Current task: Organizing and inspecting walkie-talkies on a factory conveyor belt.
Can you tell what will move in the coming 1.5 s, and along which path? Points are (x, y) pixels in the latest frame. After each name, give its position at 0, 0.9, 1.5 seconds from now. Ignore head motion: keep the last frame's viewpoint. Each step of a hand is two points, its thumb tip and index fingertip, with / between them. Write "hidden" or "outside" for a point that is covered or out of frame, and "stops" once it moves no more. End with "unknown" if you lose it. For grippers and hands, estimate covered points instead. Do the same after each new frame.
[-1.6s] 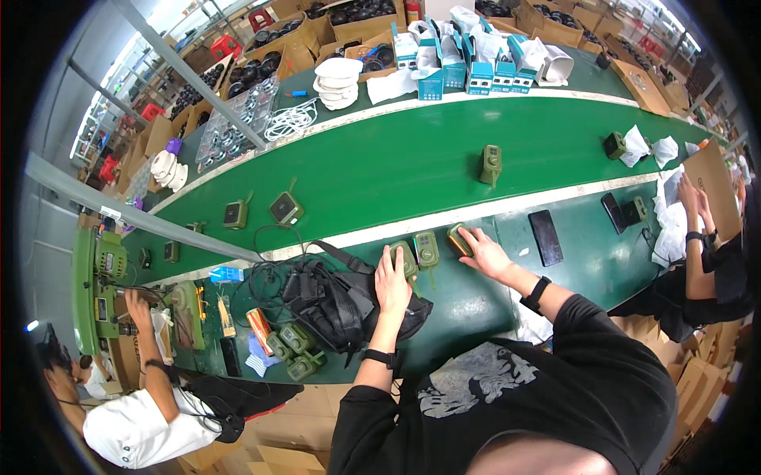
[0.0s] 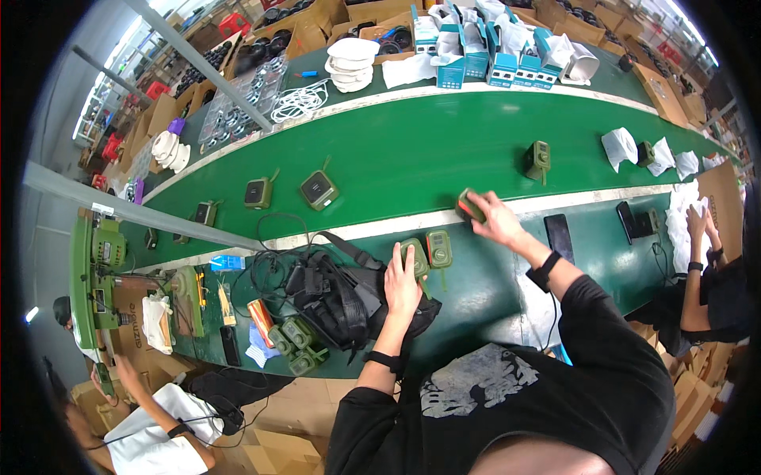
olive green walkie-talkie: (472, 207) (488, 162) (488, 162)
olive green walkie-talkie: (439, 248) (438, 250) (487, 248)
olive green walkie-talkie: (414, 256) (415, 259) (455, 267)
left hand: (421, 278)/(409, 246) (424, 279)/(412, 246) (387, 214)/(372, 192)
right hand: (475, 223)/(471, 192) (436, 274)/(441, 227) (479, 271)/(484, 233)

